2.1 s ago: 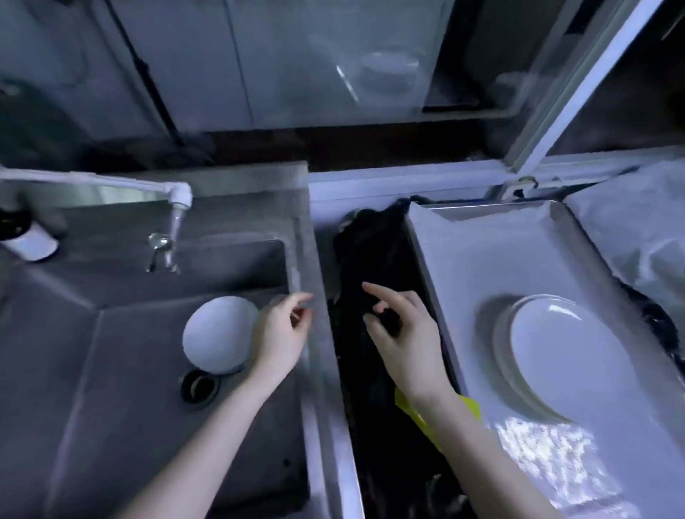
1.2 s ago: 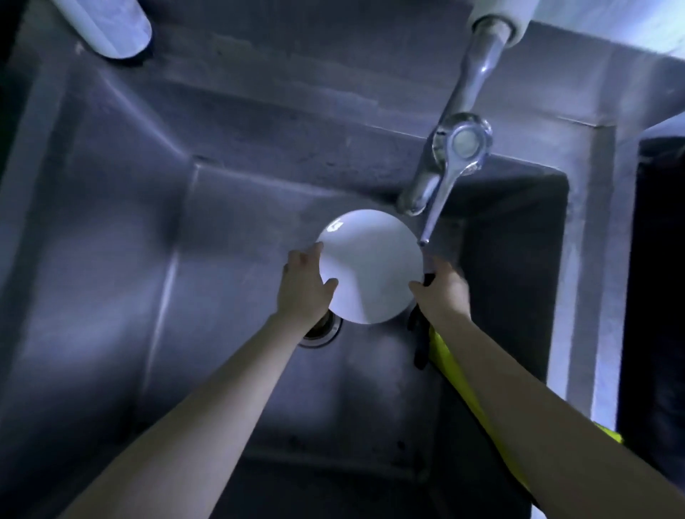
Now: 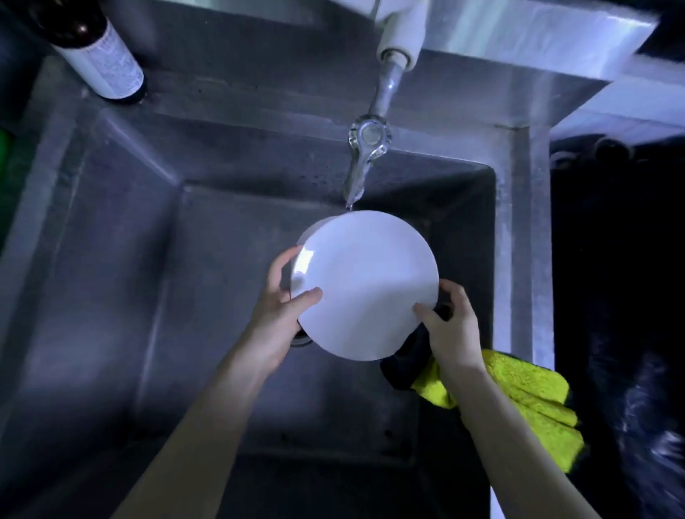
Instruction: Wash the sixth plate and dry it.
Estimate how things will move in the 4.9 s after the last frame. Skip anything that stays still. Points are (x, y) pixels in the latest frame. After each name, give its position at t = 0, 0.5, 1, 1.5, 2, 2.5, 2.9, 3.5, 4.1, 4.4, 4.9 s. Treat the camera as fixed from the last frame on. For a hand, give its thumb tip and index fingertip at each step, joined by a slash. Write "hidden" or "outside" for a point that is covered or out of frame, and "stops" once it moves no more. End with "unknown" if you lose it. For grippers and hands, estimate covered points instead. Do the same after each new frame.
white round plate: (365, 286) (455, 400) outside hidden hidden hidden hidden hidden hidden hidden hidden
yellow and black cloth: (495, 391) outside hidden hidden hidden hidden hidden hidden hidden hidden hidden
left hand: (322, 294)/(308, 247) (346, 365)/(331, 321) unknown
right hand: (418, 306)/(429, 282) (584, 409)/(585, 365) unknown

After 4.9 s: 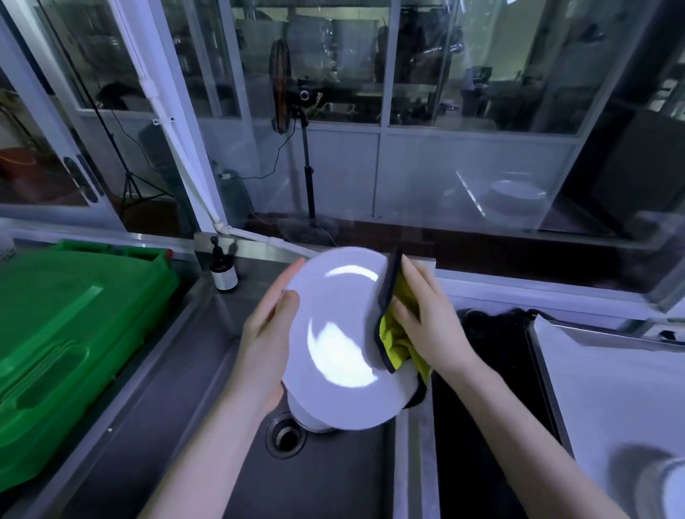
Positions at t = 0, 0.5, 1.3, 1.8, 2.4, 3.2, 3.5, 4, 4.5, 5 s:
white round plate: (349, 338) (339, 322) (336, 332) (336, 314) (327, 299) (325, 338) (333, 319) (326, 349) (342, 297) (328, 310)
yellow and black cloth: (400, 332) (410, 375) (402, 367) (388, 352) (381, 339) (393, 343) (399, 340) (391, 346) (369, 366) (374, 341)
left hand: (292, 291)/(306, 259) (268, 300)/(271, 273) (280, 279)/(296, 253) (290, 308)/(268, 283) (281, 288)/(265, 258) (300, 293)/(296, 252) (288, 280)/(274, 256) (313, 294)/(323, 245) (297, 293)/(275, 262) (270, 274)/(254, 254)
right hand: (390, 297)/(394, 251) (394, 310)/(401, 292) (392, 294)/(389, 275) (394, 292)/(396, 280) (385, 291)/(387, 280) (372, 284)/(367, 263) (383, 267)/(379, 253) (362, 281)/(354, 262) (402, 282)/(399, 278) (384, 266)/(382, 254)

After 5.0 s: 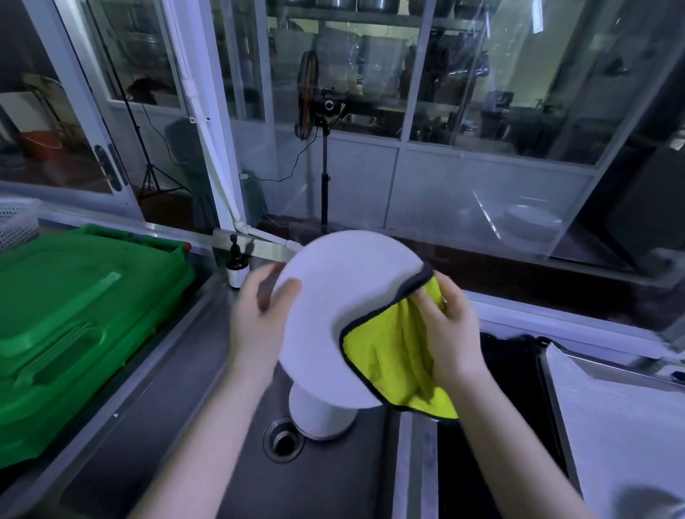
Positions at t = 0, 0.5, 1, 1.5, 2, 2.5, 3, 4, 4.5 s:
white round plate: (353, 319) (354, 351) (344, 313) (365, 339) (364, 300) (361, 297) (361, 301) (346, 316) (347, 291)
yellow and black cloth: (396, 353) (412, 357) (392, 354) (381, 390) (351, 372) (351, 352) (356, 363) (365, 367) (333, 372)
left hand: (299, 277)/(286, 257) (338, 293)/(357, 257) (304, 269)/(308, 273) (333, 315)/(326, 298) (322, 282)/(321, 253) (304, 281)/(308, 252) (304, 281)/(308, 250) (318, 294)/(320, 256) (285, 270)/(286, 242)
right hand: (410, 280)/(411, 269) (398, 291)/(391, 271) (395, 315)/(387, 287) (348, 378)/(338, 351) (341, 329)/(333, 289) (332, 319)/(326, 279) (341, 290)/(344, 250) (362, 279)/(351, 244) (310, 374)/(294, 335)

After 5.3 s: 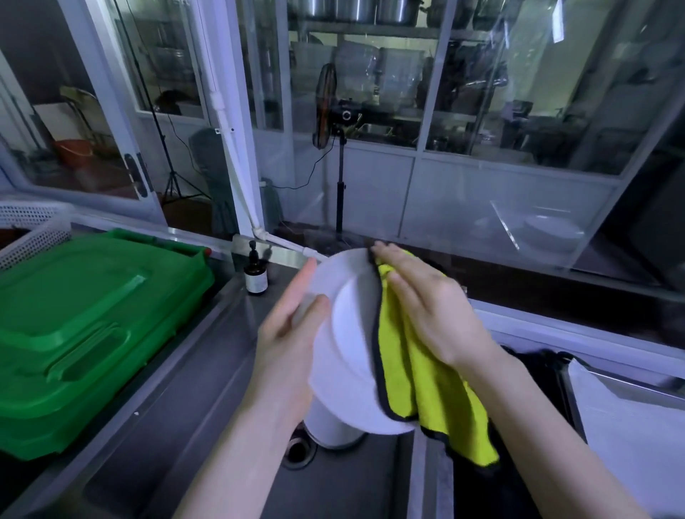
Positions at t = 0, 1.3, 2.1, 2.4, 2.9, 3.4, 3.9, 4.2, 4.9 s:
white round plate: (369, 340) (333, 327) (293, 329) (281, 331) (315, 328) (431, 349) outside outside outside
yellow and black cloth: (426, 369) (336, 391) (290, 385) (312, 390) (339, 372) (463, 460) outside outside outside
left hand: (335, 298)/(319, 259) (229, 283)/(277, 268) (239, 298)/(245, 294) (258, 316)/(249, 300) (286, 316)/(287, 307) (376, 333)/(378, 315) (594, 433)/(614, 424) outside outside
right hand: (392, 271)/(376, 245) (283, 373)/(266, 328) (284, 368)/(267, 355) (329, 346)/(323, 336) (353, 329)/(342, 318) (483, 373)/(481, 395) outside outside outside

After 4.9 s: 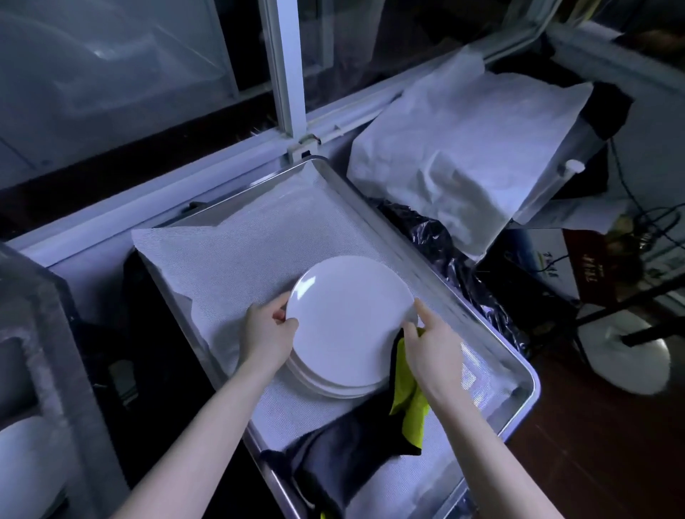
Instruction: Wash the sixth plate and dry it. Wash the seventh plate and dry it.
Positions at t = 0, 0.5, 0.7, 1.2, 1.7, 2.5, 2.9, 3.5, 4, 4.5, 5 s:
white round plate: (19, 473) (19, 473) (19, 473) (19, 473) (19, 473) (19, 473) (10, 479) outside outside outside hidden
yellow and black cloth: (387, 419) (392, 424) (371, 435) outside outside (95, 498) (77, 504) outside outside hidden hidden
left hand: (287, 326)/(305, 302) (286, 331)/(284, 304) (250, 339)/(253, 313) outside outside outside outside outside outside unknown
right hand: (412, 324)/(414, 295) (409, 331)/(418, 301) (375, 333)/(379, 302) outside outside (56, 455)/(71, 427) (54, 454)/(66, 433) outside outside unknown

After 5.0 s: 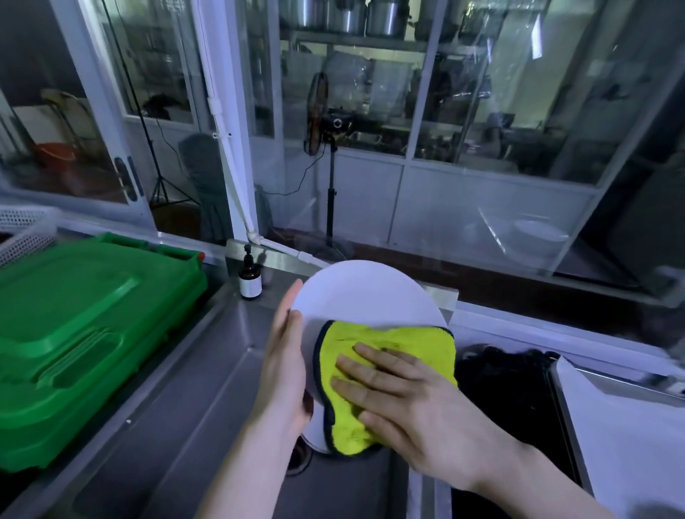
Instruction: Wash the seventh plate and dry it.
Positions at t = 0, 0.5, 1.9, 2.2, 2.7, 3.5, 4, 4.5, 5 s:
white round plate: (369, 334) (353, 319) (351, 325) (340, 324) (347, 339) (341, 306) (342, 348) (345, 318) (337, 301)
yellow and black cloth: (380, 380) (400, 356) (368, 344) (389, 337) (399, 318) (374, 364) (411, 348) (411, 354) (389, 351)
left hand: (297, 301)/(305, 275) (288, 290)/(292, 260) (291, 284)/(306, 273) (273, 291)/(286, 261) (270, 288)/(285, 260) (262, 287)/(270, 259) (303, 268)/(306, 243) (304, 297)/(300, 264) (291, 281)/(282, 248)
right hand: (361, 411)/(335, 377) (367, 353)/(359, 306) (310, 360)/(297, 334) (352, 279)/(371, 242) (373, 282)/(375, 270) (388, 321)/(395, 316) (386, 296)/(390, 297) (398, 278)/(401, 276) (400, 285)/(405, 287)

